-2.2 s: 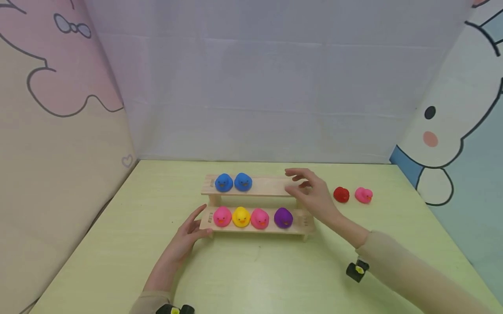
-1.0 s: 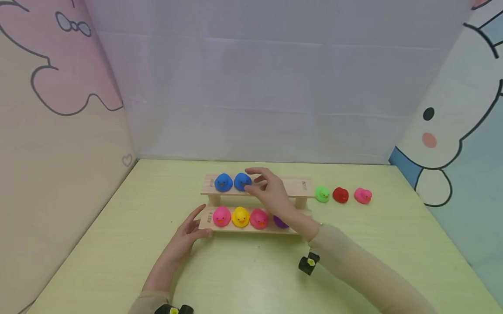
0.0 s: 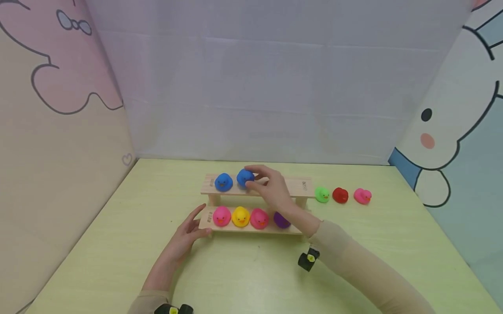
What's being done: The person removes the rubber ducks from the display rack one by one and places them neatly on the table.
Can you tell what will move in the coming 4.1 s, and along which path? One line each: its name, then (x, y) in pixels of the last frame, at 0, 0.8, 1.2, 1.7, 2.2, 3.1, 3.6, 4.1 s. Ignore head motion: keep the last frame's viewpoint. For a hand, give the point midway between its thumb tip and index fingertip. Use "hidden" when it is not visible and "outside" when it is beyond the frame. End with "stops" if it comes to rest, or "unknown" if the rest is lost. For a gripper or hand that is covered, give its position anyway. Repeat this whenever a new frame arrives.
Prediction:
blue rubber duck: (245, 179) (256, 175) (263, 180) (275, 187) (290, 194) (320, 205) (328, 209) (328, 210)
right hand: (244, 175) (254, 174) (262, 179) (275, 188) (291, 196) (322, 205) (330, 209) (329, 210)

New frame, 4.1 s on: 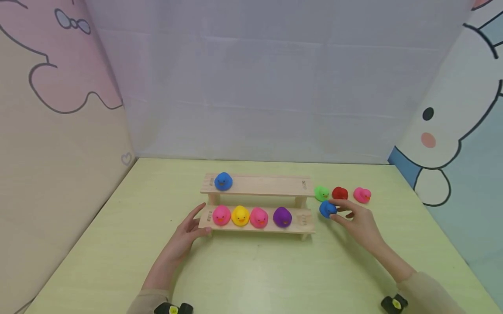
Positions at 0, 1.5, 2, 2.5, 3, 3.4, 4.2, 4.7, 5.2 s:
right hand: (329, 209) (327, 213) (334, 199) (330, 182) (308, 177) (282, 174) (241, 168) (223, 172) (218, 179)

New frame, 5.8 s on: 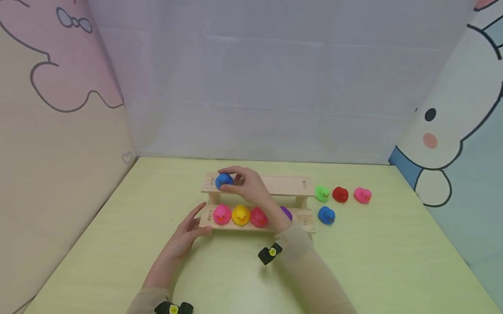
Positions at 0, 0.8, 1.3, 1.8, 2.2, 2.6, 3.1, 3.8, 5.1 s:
blue rubber duck: (224, 181) (225, 182) (224, 181) (235, 173) (250, 175) (268, 182) (298, 190) (324, 193) (348, 214)
right hand: (218, 180) (220, 180) (221, 178) (232, 171) (248, 173) (267, 181) (297, 189) (324, 192) (346, 210)

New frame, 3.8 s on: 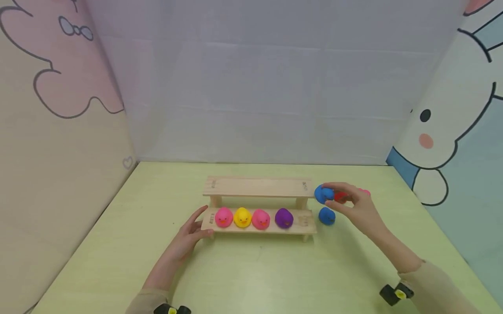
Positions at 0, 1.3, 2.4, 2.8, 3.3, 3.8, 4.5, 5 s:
blue rubber duck: (324, 194) (347, 215) stops
right hand: (324, 193) (346, 211) (349, 216) (349, 215) (349, 215) (352, 202) (332, 197) (315, 205)

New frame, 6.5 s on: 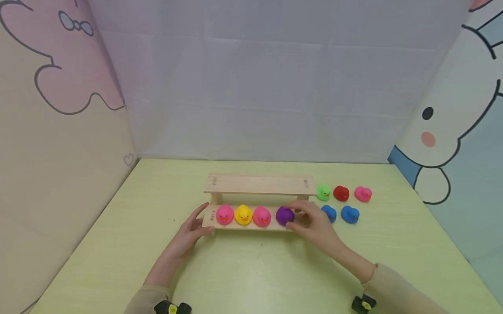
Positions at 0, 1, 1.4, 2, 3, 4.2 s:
purple rubber duck: (285, 215) (291, 209) (297, 207) (307, 204) (331, 201) (372, 201)
right hand: (284, 216) (292, 210) (296, 206) (307, 202) (332, 200) (373, 199)

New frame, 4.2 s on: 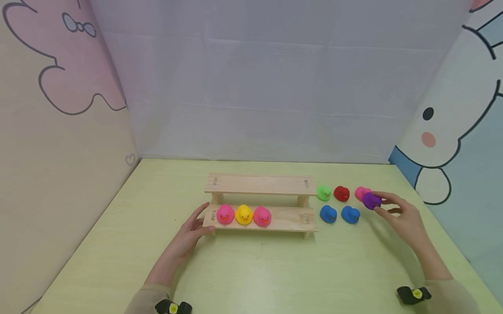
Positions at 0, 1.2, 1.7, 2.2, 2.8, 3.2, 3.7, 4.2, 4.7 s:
purple rubber duck: (372, 201) (373, 214) stops
right hand: (373, 200) (373, 213) (373, 213) (375, 204) (362, 193) (346, 191) (325, 194) (303, 199) (283, 207)

